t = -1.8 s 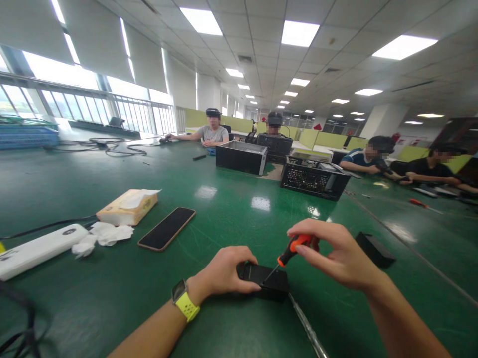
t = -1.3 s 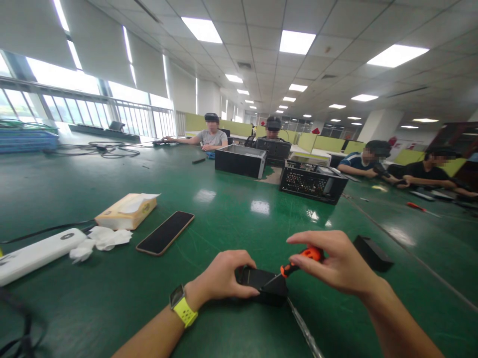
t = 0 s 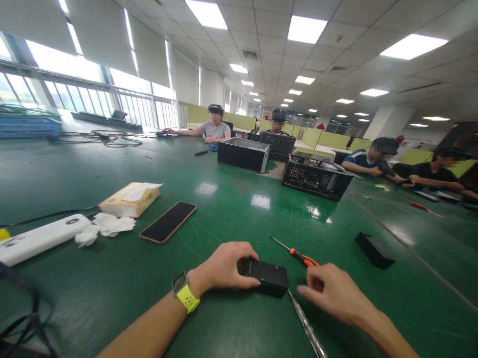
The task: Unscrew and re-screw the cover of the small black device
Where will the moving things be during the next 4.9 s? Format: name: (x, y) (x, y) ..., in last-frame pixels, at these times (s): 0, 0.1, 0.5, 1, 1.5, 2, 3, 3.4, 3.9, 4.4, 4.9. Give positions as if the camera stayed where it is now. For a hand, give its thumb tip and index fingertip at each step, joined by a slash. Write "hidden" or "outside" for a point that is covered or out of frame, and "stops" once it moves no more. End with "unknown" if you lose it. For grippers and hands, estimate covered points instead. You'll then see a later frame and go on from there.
small black rectangular device: (264, 275) (266, 276) (265, 277) (266, 276) (265, 272) (266, 276) (357, 242) stops
small black rectangular device: (375, 250) (375, 250) (375, 250) (375, 250) (375, 250) (375, 250) (375, 246) (383, 237) (271, 278) stops
orange and black screwdriver: (297, 255) (297, 255) (297, 255) (297, 255) (297, 255) (297, 255) (297, 255) (297, 255) (297, 255) (317, 252) (319, 255)
clear-handled tester screwdriver: (307, 325) (308, 324) (324, 298) (317, 293) (307, 291) (317, 299) stops
left hand: (259, 286)/(259, 264) (259, 286)/(257, 264) (261, 285)/(259, 266) (260, 284)/(259, 265) (260, 281)/(260, 262) (263, 293)/(266, 268) (259, 258)/(259, 248) (260, 257)/(260, 245) (267, 289)/(267, 264) (267, 285)/(266, 264) (267, 282)/(268, 262)
right hand: (301, 290)/(313, 296) (306, 335)/(314, 326) (330, 309)/(324, 312) (314, 298)/(316, 307) (297, 301)/(309, 304) (294, 288)/(290, 263) (363, 238)/(381, 241) (378, 238)/(391, 242) (289, 280)/(285, 260) (329, 245)/(321, 245) (335, 247)/(327, 245)

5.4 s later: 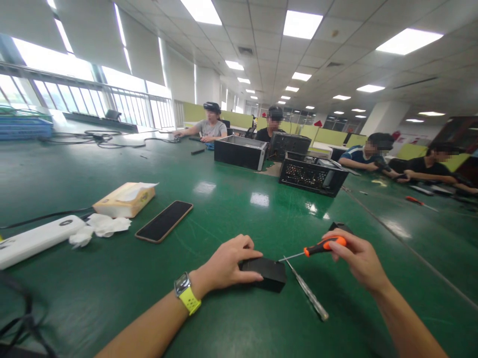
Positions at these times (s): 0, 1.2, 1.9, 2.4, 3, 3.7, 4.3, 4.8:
orange and black screwdriver: (314, 250) (296, 240) (294, 236) (296, 239) (298, 240) (302, 248) (289, 251) (287, 250)
right hand: (329, 242)/(322, 241) (294, 231)/(292, 222) (297, 232)/(292, 221) (298, 225)/(291, 226) (295, 225)/(299, 234) (307, 225)/(312, 240) (292, 231)/(297, 245) (295, 238)/(291, 239)

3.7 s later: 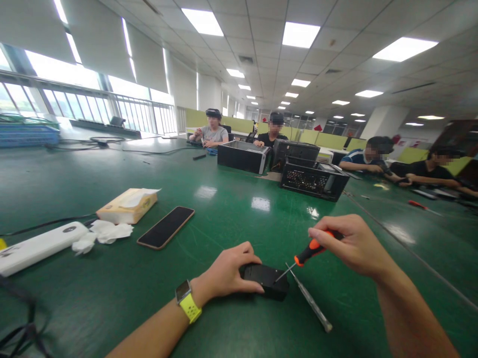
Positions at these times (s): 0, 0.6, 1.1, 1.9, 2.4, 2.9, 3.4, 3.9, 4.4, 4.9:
orange and black screwdriver: (305, 256) (292, 258) (290, 257) (293, 263) (293, 262) (294, 261) (301, 234) (304, 248) stops
clear-handled tester screwdriver: (310, 299) (310, 299) (310, 299) (310, 299) (310, 299) (310, 299) (310, 299) (309, 297) (313, 287) (298, 287)
right hand: (309, 231)/(315, 247) (295, 238)/(300, 252) (297, 244)/(293, 246) (299, 252)/(294, 249) (300, 251)/(299, 246) (300, 252)/(299, 246) (312, 232)/(313, 234) (310, 299)/(317, 296) (313, 294)/(315, 300) (293, 291)/(293, 292)

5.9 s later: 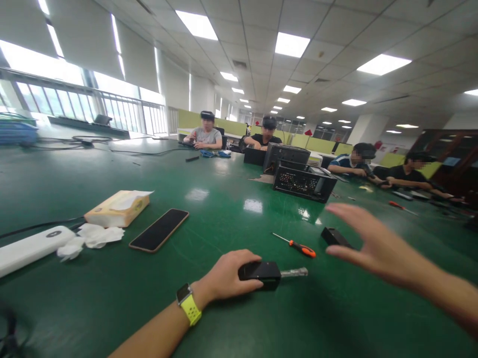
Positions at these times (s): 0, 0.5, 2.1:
left hand: (261, 287)/(262, 263) (274, 289)/(276, 257) (272, 279)/(268, 257)
right hand: (332, 247)/(327, 209) (309, 295)/(309, 237) (382, 354)/(376, 309)

